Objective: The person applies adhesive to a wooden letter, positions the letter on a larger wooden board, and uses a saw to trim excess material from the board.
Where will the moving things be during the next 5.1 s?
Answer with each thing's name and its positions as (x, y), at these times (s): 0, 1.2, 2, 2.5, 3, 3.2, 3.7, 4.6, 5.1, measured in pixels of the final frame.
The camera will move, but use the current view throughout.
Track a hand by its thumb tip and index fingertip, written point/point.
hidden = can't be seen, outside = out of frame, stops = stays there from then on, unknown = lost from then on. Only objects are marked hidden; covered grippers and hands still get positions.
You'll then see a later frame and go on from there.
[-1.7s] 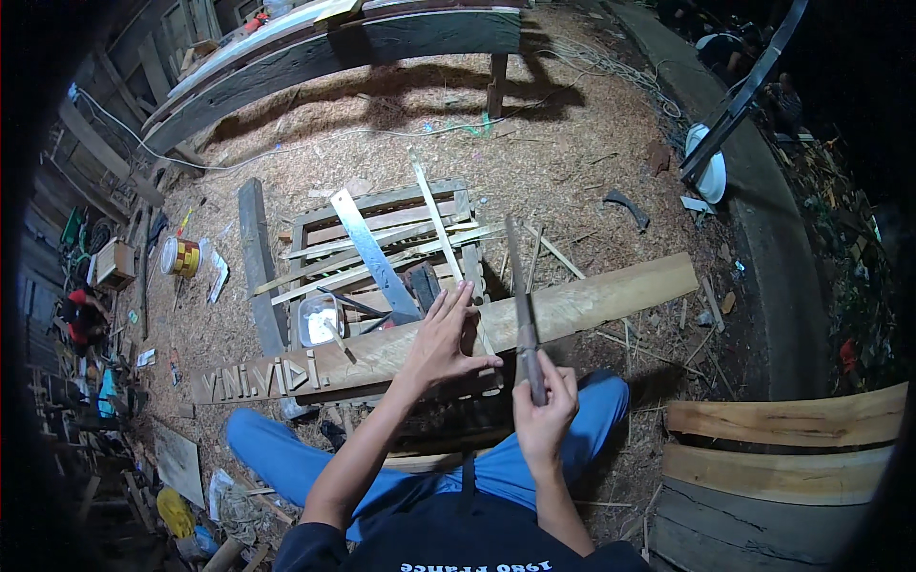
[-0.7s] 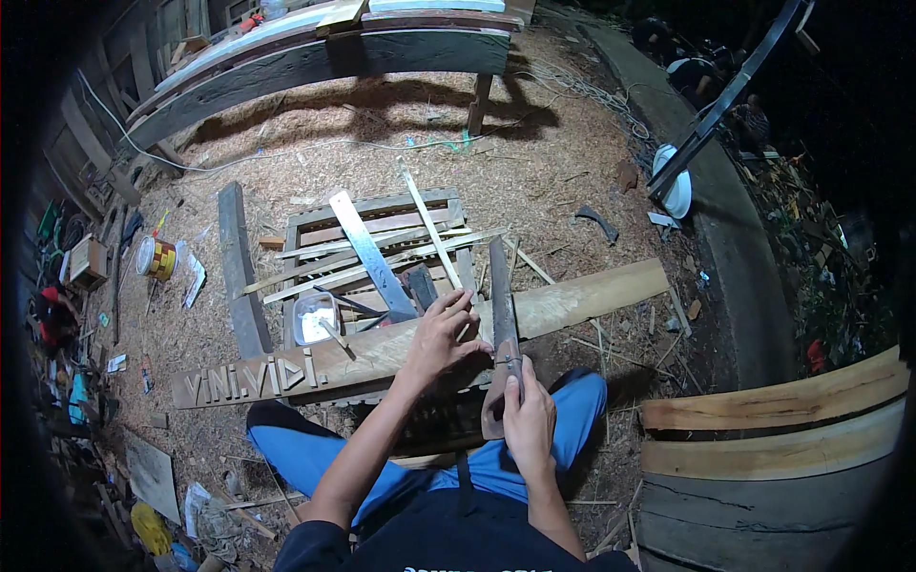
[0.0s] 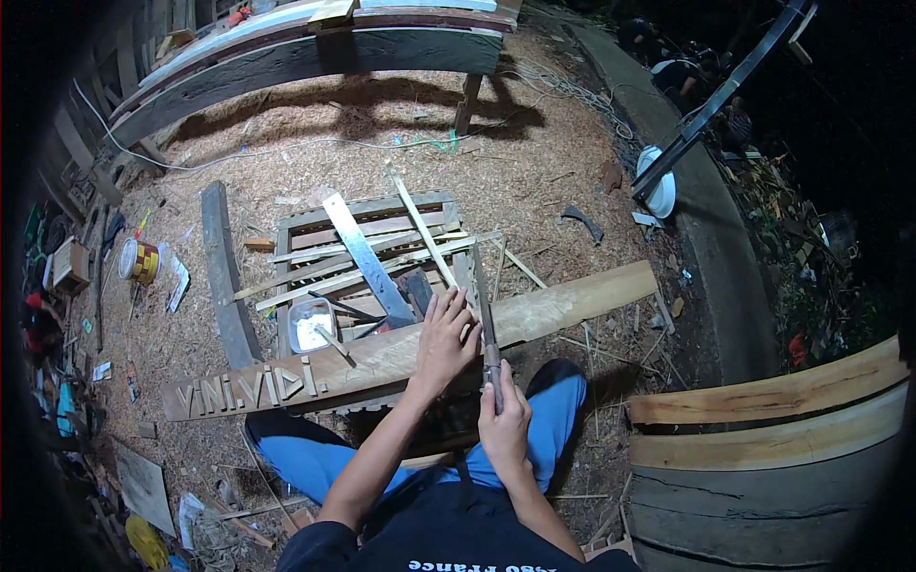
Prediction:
hand saw with wooden handle: (488, 335) (492, 349) (492, 334) (487, 335) (488, 334) (489, 345) (490, 353) (496, 360) (496, 358)
right hand: (488, 383)/(503, 357) (493, 406)/(510, 383) (492, 381)/(506, 359) (488, 389)/(502, 366) (488, 389)/(502, 365) (487, 393)/(502, 369) (490, 401)/(503, 377) (499, 411)/(511, 386) (504, 412)/(517, 391)

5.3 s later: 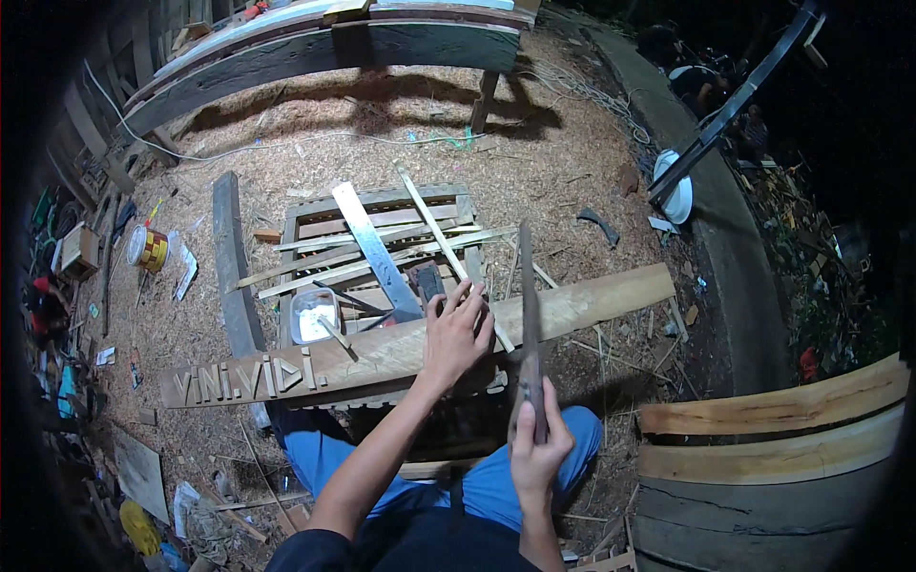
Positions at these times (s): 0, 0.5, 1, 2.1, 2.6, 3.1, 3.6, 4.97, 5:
hand saw with wooden handle: (531, 337) (503, 319) (503, 319) (518, 329) (504, 319) (501, 345) (530, 325) (505, 321) (505, 321)
right hand: (524, 402)/(538, 380) (505, 366)/(515, 346) (506, 364)/(517, 342) (522, 383)/(533, 361) (512, 366)/(510, 349) (506, 398)/(511, 378) (536, 388)/(545, 367) (516, 366)/(519, 350) (516, 365)/(519, 350)

